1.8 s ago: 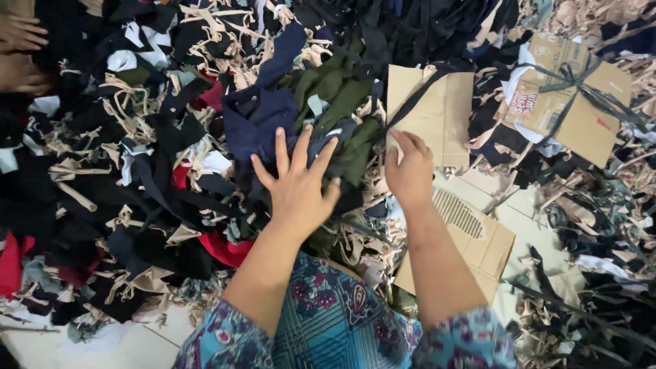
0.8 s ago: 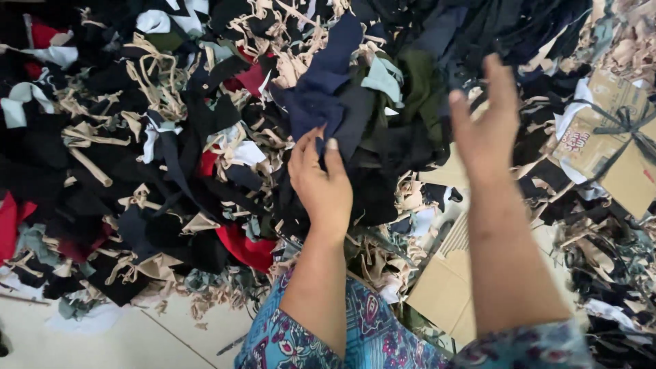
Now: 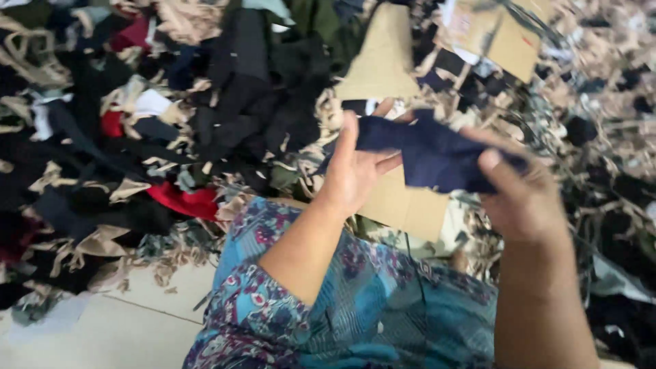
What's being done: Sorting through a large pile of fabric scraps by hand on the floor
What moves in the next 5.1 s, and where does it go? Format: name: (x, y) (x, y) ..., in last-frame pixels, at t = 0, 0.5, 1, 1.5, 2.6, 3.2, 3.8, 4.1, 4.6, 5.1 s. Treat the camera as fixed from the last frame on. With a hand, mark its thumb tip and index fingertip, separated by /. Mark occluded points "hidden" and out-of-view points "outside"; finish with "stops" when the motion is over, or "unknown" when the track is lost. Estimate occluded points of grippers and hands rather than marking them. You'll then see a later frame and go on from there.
navy blue fabric scrap: (436, 152) (434, 225) (546, 205) (522, 186) (442, 192) (460, 195) (455, 179) (415, 211) stops
bunch of olive green and dark fabric: (318, 26) (318, 26) (318, 26) (318, 26) (318, 26) (318, 26) (318, 26) (318, 26) outside (313, 14)
left hand: (348, 116)/(390, 101) (485, 205)/(466, 206) (482, 209)/(480, 199) (413, 181)/(446, 209) (434, 172)/(425, 160) (456, 178)/(472, 165) (455, 196)/(441, 175) (316, 85)/(313, 57) (263, 71)/(254, 44) (255, 70)/(229, 50)
right hand: (485, 158)/(473, 133) (444, 227)/(446, 202) (576, 183)/(571, 175) (537, 171)/(530, 181) (433, 230)/(437, 225) (443, 219)/(454, 208) (425, 227)/(430, 221) (371, 156)/(369, 145) outside (376, 11)/outside

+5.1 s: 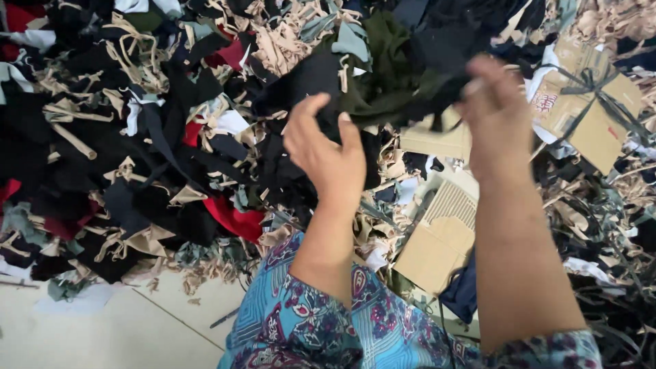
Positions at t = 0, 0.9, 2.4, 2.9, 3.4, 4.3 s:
navy blue fabric scrap: (461, 289) (461, 289) (461, 289) (461, 289) (511, 265) (488, 273)
bunch of olive green and dark fabric: (400, 72) (368, 97) stops
angular black fabric scrap: hidden (490, 220) (451, 240) (446, 243) stops
left hand: (343, 122)/(325, 100) (455, 188)/(456, 202) (430, 270)/(416, 249) (480, 307)/(500, 288) (464, 320)/(484, 290) (357, 164)/(352, 152)
right hand: (473, 88)/(470, 65) (495, 217)/(498, 207) (461, 212)/(465, 202) (523, 252)/(517, 243) (503, 233)/(514, 224) (388, 189)/(394, 184)

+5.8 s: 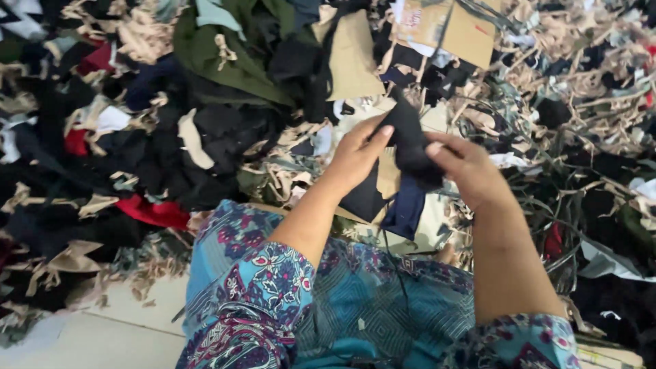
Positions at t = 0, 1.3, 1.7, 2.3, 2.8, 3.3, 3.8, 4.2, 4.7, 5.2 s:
wide black fabric scrap: (412, 144) (428, 139) (391, 104) (391, 148) stops
tapered black fabric scrap: hidden (370, 145) (341, 83) (354, 103) (403, 173) (414, 181) (384, 209) (388, 215) stops
left hand: (391, 127)/(392, 114) (363, 150)/(369, 139) (313, 107)/(320, 82) (342, 107)/(344, 102) (386, 157)/(386, 151) (384, 175)/(384, 168) (365, 184)/(361, 167) (381, 175)/(380, 149) (408, 213)/(405, 175) (408, 200)/(407, 161)
right hand: (424, 145)/(425, 134) (432, 122)/(438, 132) (417, 114)/(421, 116) (417, 153)/(423, 135) (426, 169)/(420, 156) (437, 187)/(437, 187) (415, 215)/(417, 212) (416, 165)/(421, 165) (424, 148)/(423, 142) (440, 135)/(438, 128)

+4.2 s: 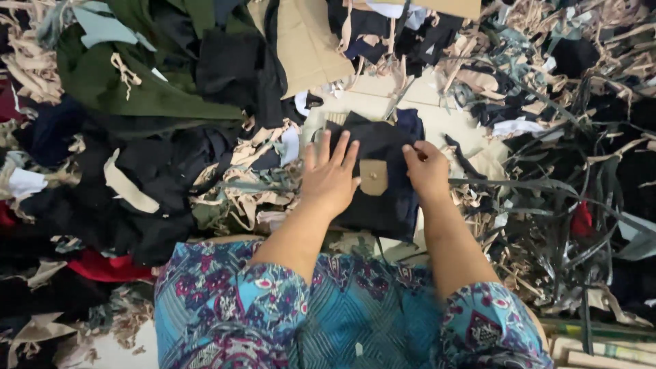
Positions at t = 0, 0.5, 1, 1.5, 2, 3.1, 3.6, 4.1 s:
long black fabric strip: hidden hidden hidden hidden hidden (58, 138) (46, 86) (402, 172)
left hand: (359, 176)/(355, 143) (399, 213)/(392, 166) (397, 197)/(391, 151) (379, 190)/(373, 149) (245, 122)/(246, 123) (46, 158)/(79, 154) outside (249, 203)/(259, 198)
right hand: (406, 148)/(413, 146) (414, 126)/(411, 119) (427, 112)/(423, 104) (384, 160)/(385, 132) (306, 168)/(297, 149) (157, 196)/(140, 180) (67, 103)/(75, 83) (468, 197)/(391, 154)

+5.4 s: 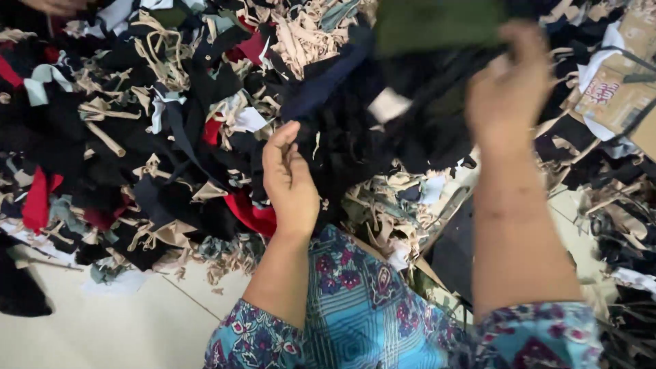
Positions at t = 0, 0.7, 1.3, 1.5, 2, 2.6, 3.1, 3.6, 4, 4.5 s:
bunch of olive green and dark fabric: (436, 36) (485, 68) stops
small black fabric scrap: hidden (340, 127) (446, 250) (519, 297) (622, 316) (615, 305) (559, 319) (579, 251) (536, 256) (506, 267)
oblong black fabric scrap: hidden hidden hidden hidden (504, 291) (478, 240) (478, 240) (476, 222) (467, 216) (495, 229)
left hand: (293, 158)/(294, 129) (306, 113)/(323, 107) (416, 181)/(421, 184) (510, 260)/(488, 240) (461, 195)/(473, 205) (553, 338)/(577, 297) (537, 302)/(550, 287) (447, 220)/(455, 215) (447, 230)/(454, 211) (494, 230)/(487, 217)
right hand: (499, 72)/(496, 35) (413, 155)/(396, 135) (469, 220)/(463, 218) (550, 278)/(563, 272) outside (644, 328)/(642, 316) (541, 322)/(582, 287) (582, 305)/(586, 282) (533, 300)/(532, 276) (491, 305)/(478, 283)

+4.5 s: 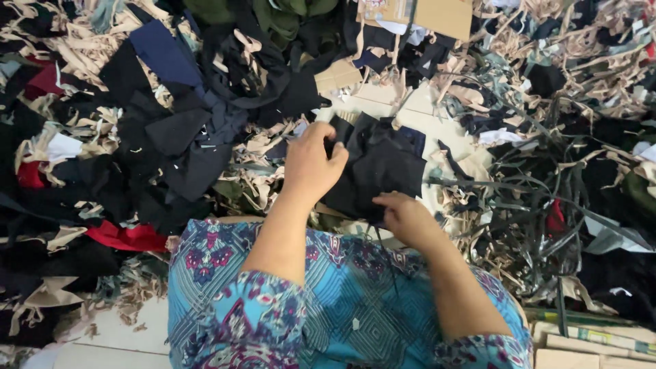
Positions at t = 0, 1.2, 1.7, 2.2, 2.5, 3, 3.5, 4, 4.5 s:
oblong black fabric scrap: (338, 144) (392, 133) (391, 140) (378, 138) stops
charcoal fabric scrap: hidden hidden hidden hidden hidden hidden (199, 174) (106, 99) (358, 169)
left hand: (342, 146)/(333, 138) (362, 112)/(359, 108) (377, 138)/(386, 120) (363, 139)/(362, 122) (375, 162)/(371, 134) (377, 161)/(368, 155) (180, 192)/(175, 185) (3, 143)/(43, 150) (308, 135)/(310, 148)
right hand: (388, 213)/(373, 201) (430, 130)/(431, 133) (410, 153)/(411, 128) (384, 159)/(387, 133) (374, 170)/(376, 142) (376, 167)/(380, 143) (218, 167)/(213, 158) (127, 81)/(134, 71) (403, 166)/(401, 156)

